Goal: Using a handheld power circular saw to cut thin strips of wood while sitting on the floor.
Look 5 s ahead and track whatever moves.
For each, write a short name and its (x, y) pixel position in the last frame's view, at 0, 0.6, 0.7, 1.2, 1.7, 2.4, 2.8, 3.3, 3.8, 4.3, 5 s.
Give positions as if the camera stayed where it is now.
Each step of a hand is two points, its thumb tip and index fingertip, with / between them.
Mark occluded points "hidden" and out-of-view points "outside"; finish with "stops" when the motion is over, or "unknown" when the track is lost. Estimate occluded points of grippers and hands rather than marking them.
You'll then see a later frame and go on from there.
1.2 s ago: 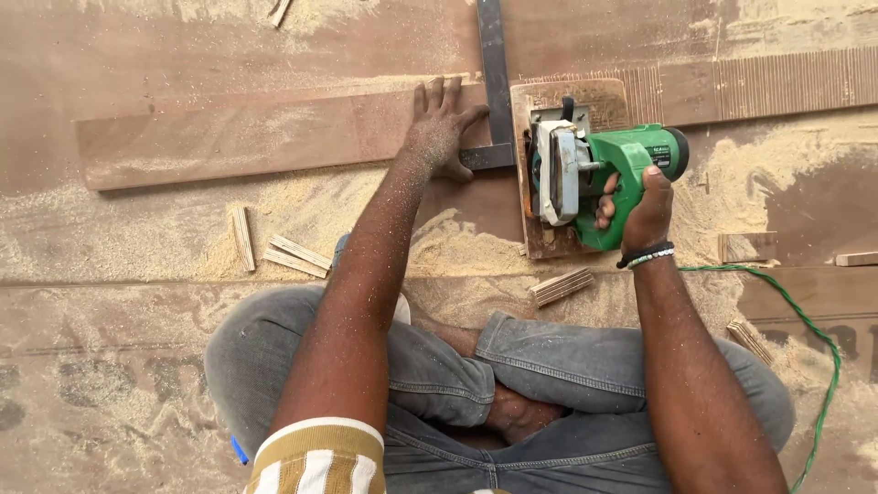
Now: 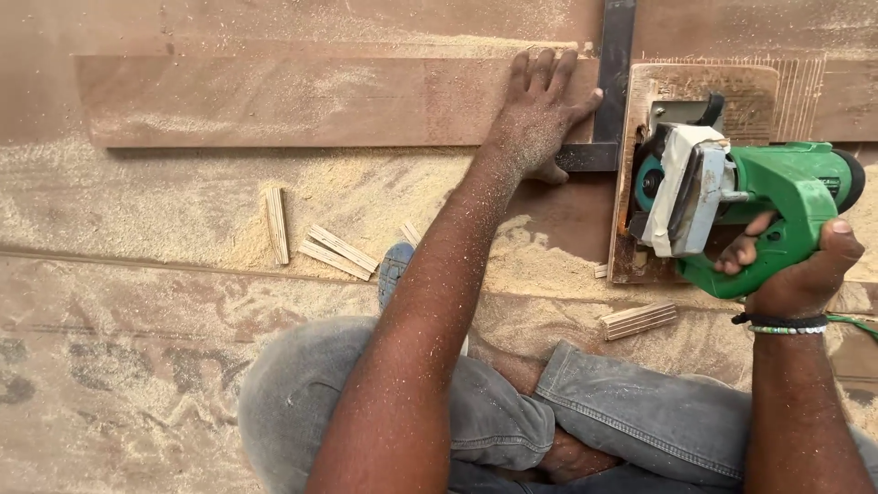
green circular saw: (730, 185) (729, 129) (726, 111) (759, 14) (750, 193) (700, 180) (701, 152) (722, 45) (711, 184) (695, 175) (703, 139)
dark metal try square: (612, 96) (605, 86) (602, 82) (608, 78) (592, 81) (590, 94) (587, 100) (587, 87) (585, 78) (589, 78) (588, 85)
left hand: (559, 189)/(600, 91) (545, 186)/(592, 89) (541, 183)/(590, 88) (540, 180)/(593, 85) (520, 176)/(576, 80) (525, 165)/(577, 68) (516, 177)/(573, 82) (514, 181)/(573, 88) (522, 169)/(575, 65) (523, 159)/(580, 55) (518, 164)/(574, 65)
right hand: (845, 231)/(755, 241) (849, 155)/(756, 178) (848, 134)/(757, 160) outside/(802, 55) outside/(782, 231) (823, 213)/(734, 225) (828, 178)/(731, 193) outside/(765, 65) (853, 200)/(755, 218) (822, 200)/(728, 215) (832, 163)/(735, 182)

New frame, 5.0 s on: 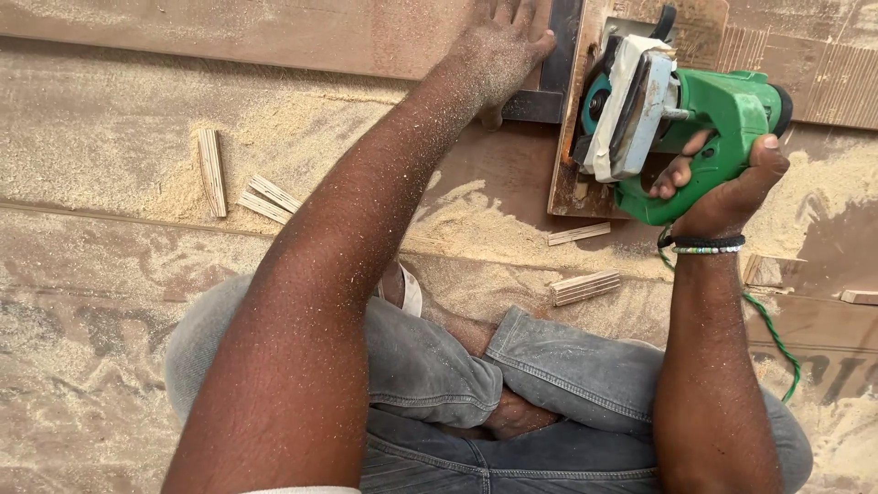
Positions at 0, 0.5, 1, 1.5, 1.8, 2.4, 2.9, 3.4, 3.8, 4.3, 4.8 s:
green circular saw: (668, 118) (693, 36) (694, 140) (661, 136) (664, 134) (684, 76) (736, 32) (668, 151) (666, 126) (687, 96) outside
dark metal try square: (560, 52) (562, 52) (566, 45) (559, 37) (563, 45) (564, 57) (569, 45) (574, 27) (570, 27) (573, 49) (573, 43)
left hand: (483, 130)/(547, 29) (480, 139)/(549, 40) (492, 131)/(554, 28) (499, 114)/(555, 13) (503, 115)/(556, 18) (484, 138)/(554, 41) (486, 133)/(556, 26) (499, 103)/outside (501, 111)/(562, 7) (503, 104)/(563, 21) (494, 92)/(552, 37)
right hand: (779, 148)/(691, 161) (830, 29)/(727, 52) (820, 169)/(723, 179) (768, 172)/(688, 181) (776, 170)/(690, 178) (805, 102)/(713, 119) outside/(780, 63) (780, 185)/(699, 192) (780, 162)/(696, 168) (819, 130)/(720, 139) outside/(805, 6)

